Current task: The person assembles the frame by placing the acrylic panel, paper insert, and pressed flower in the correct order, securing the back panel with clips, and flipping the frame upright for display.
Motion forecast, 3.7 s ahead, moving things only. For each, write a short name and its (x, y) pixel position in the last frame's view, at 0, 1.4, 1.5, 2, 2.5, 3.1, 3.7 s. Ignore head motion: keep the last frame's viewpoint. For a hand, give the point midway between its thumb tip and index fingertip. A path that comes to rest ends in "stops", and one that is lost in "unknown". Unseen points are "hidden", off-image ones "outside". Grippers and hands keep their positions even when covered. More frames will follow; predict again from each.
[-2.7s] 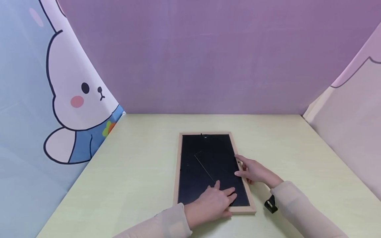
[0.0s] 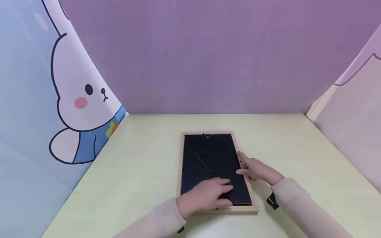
left hand: (230, 194) (185, 161) (185, 161) (185, 161) (186, 163) (189, 158) unknown

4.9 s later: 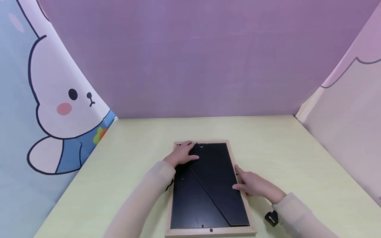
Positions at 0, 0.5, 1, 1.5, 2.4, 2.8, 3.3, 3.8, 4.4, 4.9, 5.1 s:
wooden picture frame: (207, 182) (207, 183) (207, 183) (207, 183) (207, 183) (207, 183) (207, 183) (207, 183) (207, 183) (207, 182) (206, 174)
black back panel with stand: (207, 182) (207, 183) (207, 183) (207, 183) (207, 183) (207, 183) (207, 183) (207, 183) (207, 183) (207, 182) (206, 174)
left hand: (195, 150) (196, 149) (197, 150) (198, 150) (197, 154) (193, 157) (184, 159) (173, 168) (174, 181) (175, 182) (173, 170)

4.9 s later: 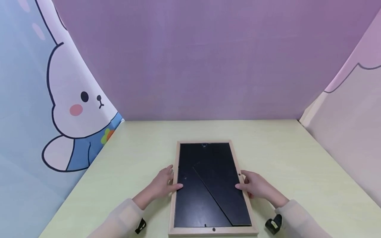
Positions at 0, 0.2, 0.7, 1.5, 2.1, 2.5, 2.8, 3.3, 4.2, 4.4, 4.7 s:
wooden picture frame: (210, 182) (209, 174) (209, 156) (210, 141) (208, 140) (207, 140) (207, 140) (209, 137) (212, 135) stops
black back panel with stand: (210, 182) (209, 174) (209, 156) (210, 141) (208, 142) (207, 142) (207, 143) (209, 142) stops
left hand: (178, 182) (177, 170) (176, 155) (176, 150) (174, 149) (173, 150) (173, 150) (176, 150) (178, 152) stops
right hand: (235, 179) (237, 173) (239, 157) (243, 148) (241, 159) (234, 169) (232, 176) (235, 184) (240, 196) (241, 200) (243, 202)

